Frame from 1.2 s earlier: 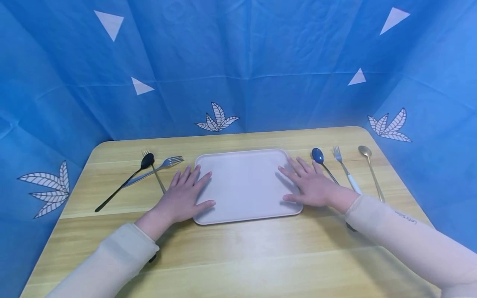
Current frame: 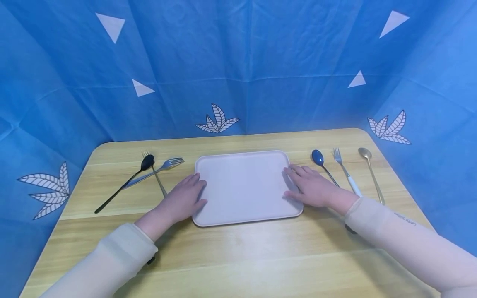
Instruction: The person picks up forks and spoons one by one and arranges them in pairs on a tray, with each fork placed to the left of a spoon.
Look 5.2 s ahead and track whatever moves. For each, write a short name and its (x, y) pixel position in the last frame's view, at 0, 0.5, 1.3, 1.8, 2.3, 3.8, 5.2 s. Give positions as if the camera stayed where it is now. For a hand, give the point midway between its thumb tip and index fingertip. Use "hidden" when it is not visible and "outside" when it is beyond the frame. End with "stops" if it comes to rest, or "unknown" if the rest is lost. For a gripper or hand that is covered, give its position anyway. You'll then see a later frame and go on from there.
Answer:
left hand: (202, 192) (195, 188) (193, 187) (193, 190) (193, 192) (162, 165) (162, 166)

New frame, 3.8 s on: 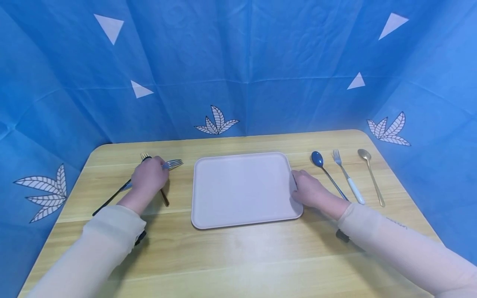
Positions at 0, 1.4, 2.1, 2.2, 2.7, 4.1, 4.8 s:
silver fork: (152, 175) (154, 174) (165, 171) (166, 170) (171, 168) (179, 163) (182, 164)
gold fork: (156, 180) (156, 180) (160, 180) (160, 180) (165, 179) (144, 184) (144, 184)
left hand: (161, 167) (161, 168) (173, 165) (174, 165) (179, 162) (186, 158) (189, 158)

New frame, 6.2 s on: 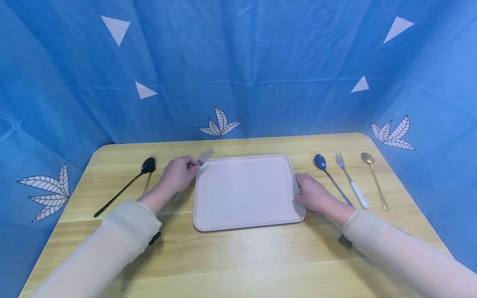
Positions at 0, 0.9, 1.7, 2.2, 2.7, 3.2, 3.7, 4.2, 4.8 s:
silver fork: (192, 174) (199, 185) (207, 190) stops
left hand: (194, 167) (199, 172) (204, 178) (204, 182) (202, 184) (201, 184) (200, 186) stops

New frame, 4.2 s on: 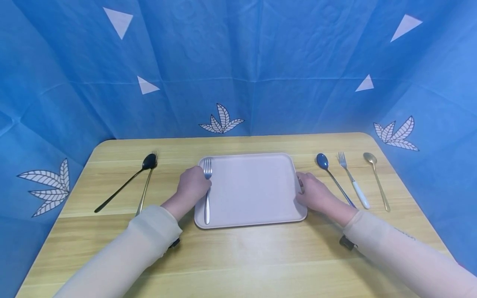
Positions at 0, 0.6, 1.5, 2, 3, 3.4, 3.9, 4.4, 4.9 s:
left hand: (202, 184) (202, 185) (203, 186) (203, 187) (200, 183) (193, 175) (176, 167) (156, 163) (140, 162)

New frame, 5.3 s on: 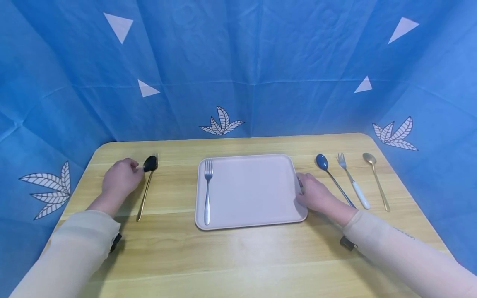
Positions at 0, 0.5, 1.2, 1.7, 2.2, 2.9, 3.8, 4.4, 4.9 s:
black spoon: (127, 185) (127, 185) (128, 185) (128, 185) (132, 190) (137, 200) (156, 195) (168, 194) (180, 195)
left hand: (134, 167) (133, 172) (133, 174) (133, 176) (134, 183) (138, 186) (155, 183) (166, 184) (176, 185)

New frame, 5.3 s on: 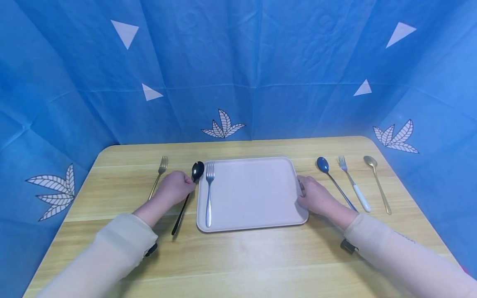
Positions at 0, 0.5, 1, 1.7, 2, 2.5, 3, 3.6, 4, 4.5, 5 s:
black spoon: (188, 197) (198, 196) (208, 195) (217, 193) stops
left hand: (184, 188) (195, 186) (204, 186) (212, 184) (214, 184) (216, 183) (215, 181) (214, 180) (215, 181) (211, 183) (206, 179)

